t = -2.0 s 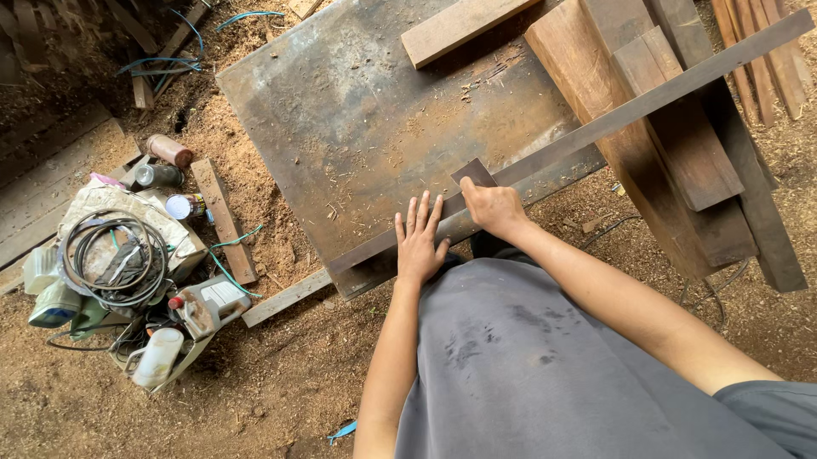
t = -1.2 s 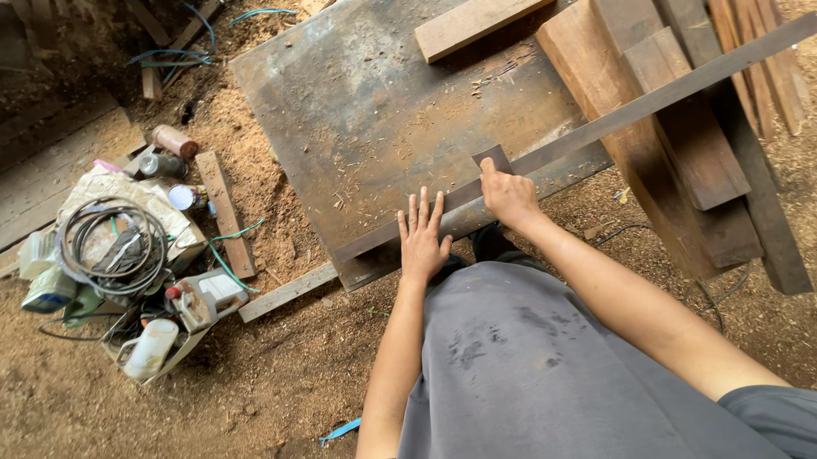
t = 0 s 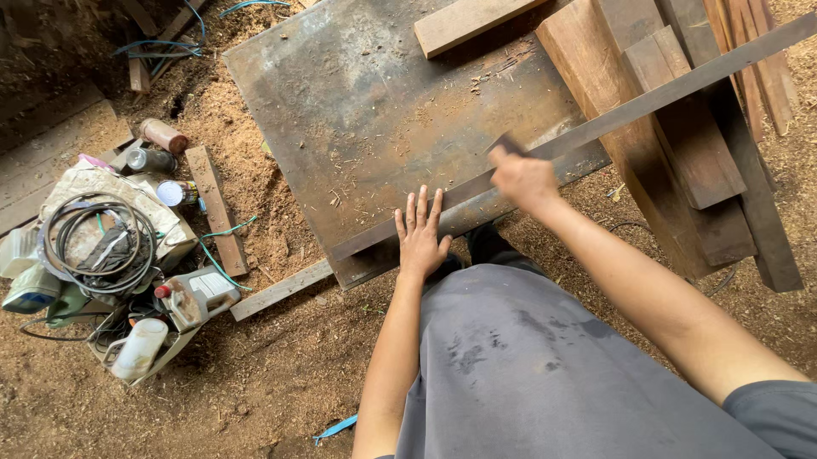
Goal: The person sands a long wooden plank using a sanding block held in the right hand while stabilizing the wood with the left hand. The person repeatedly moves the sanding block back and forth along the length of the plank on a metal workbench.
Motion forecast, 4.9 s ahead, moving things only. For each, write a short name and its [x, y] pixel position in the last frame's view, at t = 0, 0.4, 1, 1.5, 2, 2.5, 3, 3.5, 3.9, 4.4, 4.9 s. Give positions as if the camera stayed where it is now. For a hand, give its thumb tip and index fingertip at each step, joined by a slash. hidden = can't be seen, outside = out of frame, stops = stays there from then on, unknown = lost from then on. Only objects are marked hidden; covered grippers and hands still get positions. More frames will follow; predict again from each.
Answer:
long narrow wooden plank: [574, 139] [565, 145] [589, 133] [601, 125] [607, 125] [601, 126] [563, 144] [561, 145] [566, 131] [565, 136] [550, 140]
dark sanding block: [507, 150] [520, 148] [585, 118] [599, 123] [575, 137] [571, 134] [513, 170] [493, 177] [470, 180] [492, 170] [419, 205]
left hand: [450, 240]/[438, 191] [449, 232]/[443, 186] [522, 175]/[515, 154] [539, 171]/[525, 138] [542, 172]/[529, 145] [530, 185]/[515, 133] [473, 231]/[438, 184] [451, 243]/[423, 197] [463, 231]/[429, 190] [467, 234]/[432, 199] [446, 245]/[426, 209]
right hand: [502, 164]/[503, 160] [508, 164]/[510, 156] [576, 137]/[577, 129] [611, 142]/[607, 134] [595, 153]/[567, 114] [587, 150]/[558, 115] [532, 182]/[502, 149] [506, 190]/[477, 157] [487, 193]/[456, 161] [510, 181]/[478, 150] [434, 209]/[405, 193]

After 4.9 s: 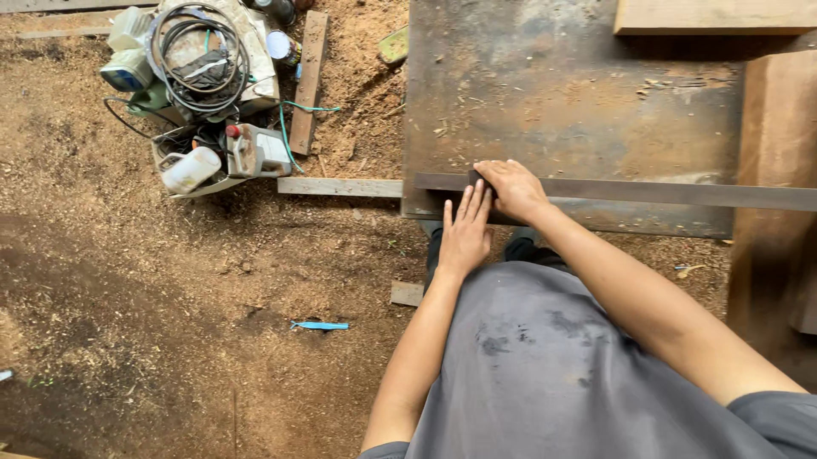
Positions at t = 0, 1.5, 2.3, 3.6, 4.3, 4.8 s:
long narrow wooden plank: [645, 193] [654, 213] [690, 208] [686, 199] [740, 206] [754, 213]
dark sanding block: [483, 182] [526, 186] [603, 181] [635, 180] [747, 190] [745, 202]
left hand: [486, 232]/[487, 190] [449, 227]/[463, 180] [523, 214]/[539, 175] [550, 204]/[574, 174] [645, 223]/[662, 176] [675, 227]/[693, 187]
right hand: [494, 193]/[478, 164] [511, 196]/[519, 188] [582, 187]/[582, 190] [625, 194]/[622, 196] [740, 211]/[733, 209] [748, 228]/[748, 215]

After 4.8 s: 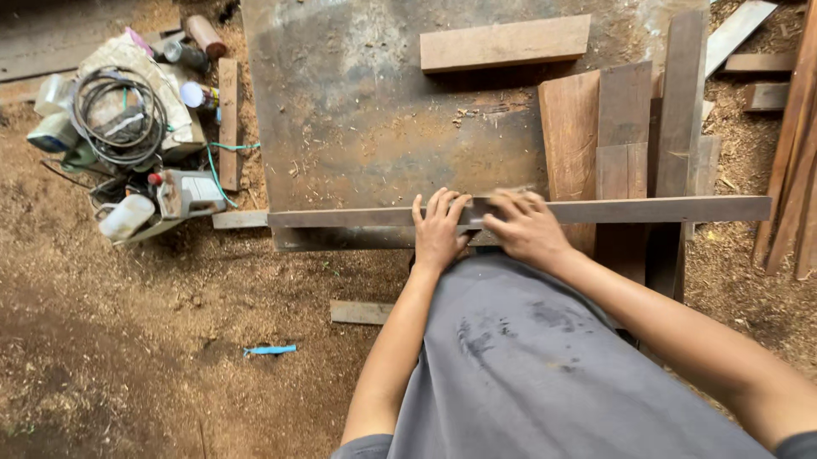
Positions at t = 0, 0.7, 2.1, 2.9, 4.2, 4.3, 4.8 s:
long narrow wooden plank: [521, 213] [526, 212] [510, 211] [447, 209] [406, 211] [409, 211] [425, 222]
dark sanding block: [486, 209] [501, 214] [459, 210] [380, 209] [314, 220] [327, 221] [330, 229]
left hand: [467, 232]/[465, 197] [472, 225]/[468, 200] [437, 239]/[418, 191] [347, 247]/[330, 204] [288, 242]/[269, 215] [290, 243]/[270, 213] [309, 250]/[287, 210]
right hand: [494, 231]/[490, 220] [503, 236]/[496, 196] [467, 229]/[450, 186] [387, 226]/[374, 188] [321, 233]/[308, 200] [333, 235]/[319, 199] [339, 243]/[323, 209]

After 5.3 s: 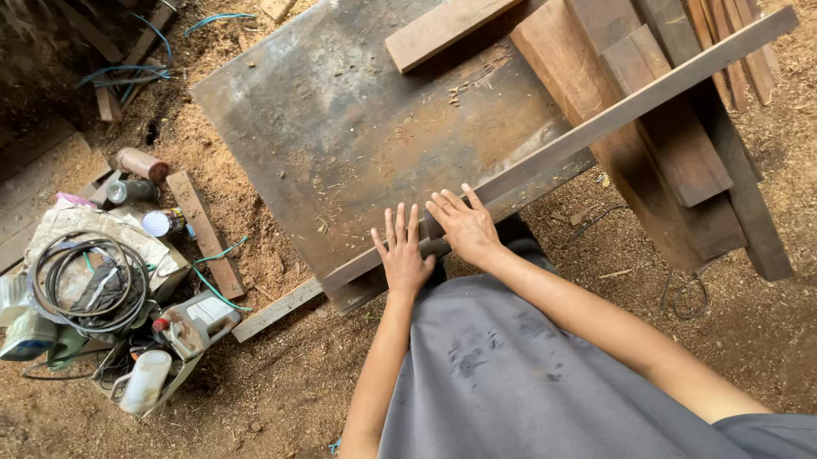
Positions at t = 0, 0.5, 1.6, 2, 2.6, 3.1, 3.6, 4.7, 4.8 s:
long narrow wooden plank: [562, 148] [587, 139] [585, 132] [545, 161] [490, 185] [490, 183] [495, 182] [587, 138] [597, 134]
dark sanding block: [438, 222] [569, 147] [586, 132] [522, 171] [380, 252] [366, 255] [380, 250] [526, 167] [535, 165]
left hand: [430, 258]/[413, 207] [536, 194]/[534, 133] [562, 189]/[537, 145] [484, 230]/[447, 195] [380, 278]/[336, 254] [376, 280]/[337, 253] [379, 278]/[345, 247] [519, 202]/[496, 152] [524, 195]/[501, 146]
right hand: [446, 237]/[430, 202] [582, 164]/[560, 122] [598, 151]/[566, 116] [534, 190]/[501, 151] [395, 264]/[364, 236] [378, 269]/[351, 240] [393, 261]/[365, 236] [535, 183]/[519, 146] [547, 180]/[525, 146]

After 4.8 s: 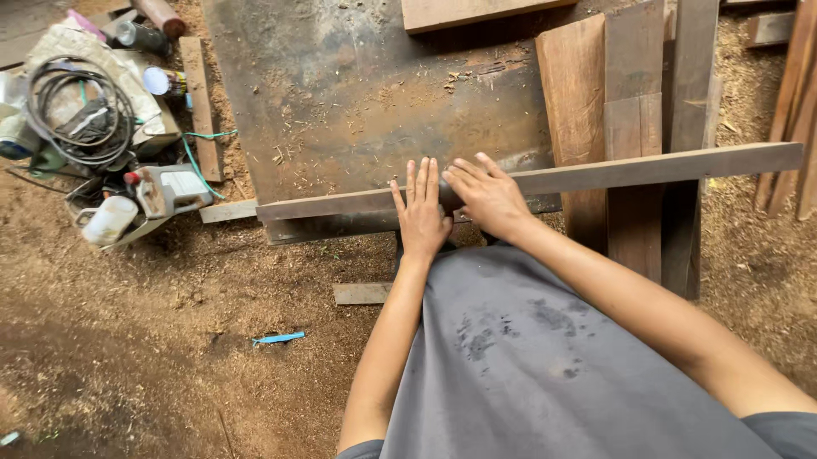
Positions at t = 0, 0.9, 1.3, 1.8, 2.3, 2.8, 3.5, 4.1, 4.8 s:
long narrow wooden plank: [532, 182] [528, 182] [520, 180] [510, 197] [439, 196] [418, 196] [399, 197] [407, 202] [392, 195]
dark sanding block: [453, 193] [525, 181] [551, 175] [498, 199] [409, 199] [318, 210] [351, 201] [313, 212] [287, 204]
left hand: [444, 215]/[430, 160] [468, 211]/[470, 161] [464, 210]/[469, 165] [451, 236]/[431, 187] [371, 242]/[348, 201] [312, 238]/[281, 201] [286, 238]/[258, 206] [270, 231]/[260, 204] [252, 230]/[244, 213]
right hand: [462, 211]/[448, 170] [527, 201]/[531, 159] [556, 195]/[546, 150] [509, 215]/[488, 176] [416, 218]/[398, 175] [325, 223]/[304, 189] [316, 225]/[302, 189] [288, 241]/[264, 194] [263, 218]/[230, 186]

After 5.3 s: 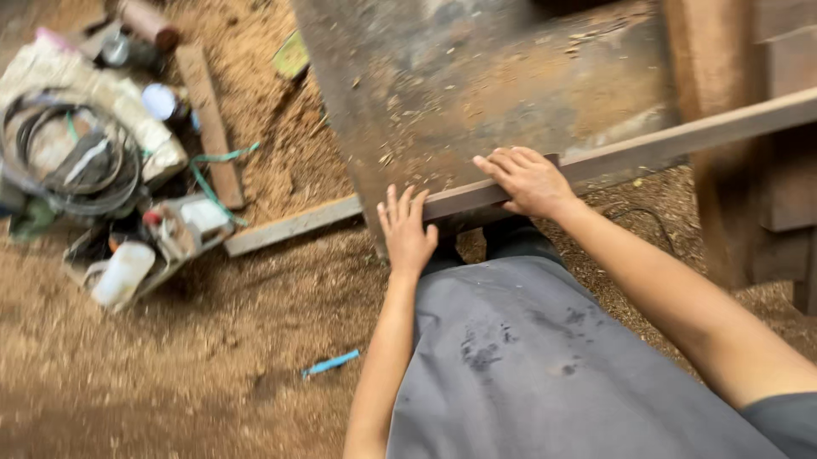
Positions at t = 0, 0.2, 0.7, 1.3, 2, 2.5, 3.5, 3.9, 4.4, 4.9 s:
long narrow wooden plank: [625, 154] [654, 155] [685, 130] [707, 126] [665, 141] [608, 154] [539, 177] [532, 184] [536, 179] [536, 187]
dark sanding block: [545, 170] [545, 175] [602, 151] [688, 130] [655, 135] [645, 138] [586, 153] hidden hidden hidden
left hand: [431, 228]/[424, 192] [450, 225]/[443, 191] [506, 199]/[507, 159] [590, 167]/[586, 143] [578, 177]/[590, 145] [547, 182]/[561, 153] [522, 200]/[522, 162] [538, 184]/[550, 162] [540, 183]/[553, 159] [547, 191]/[560, 161]
right hand: [509, 205]/[480, 157] [505, 206]/[477, 160] [555, 186]/[537, 131] [626, 177]/[609, 116] [619, 158]/[598, 123] [614, 160]/[600, 136] [558, 181]/[544, 147] [592, 169]/[578, 133] [599, 172]/[589, 136] [616, 173]/[604, 138]

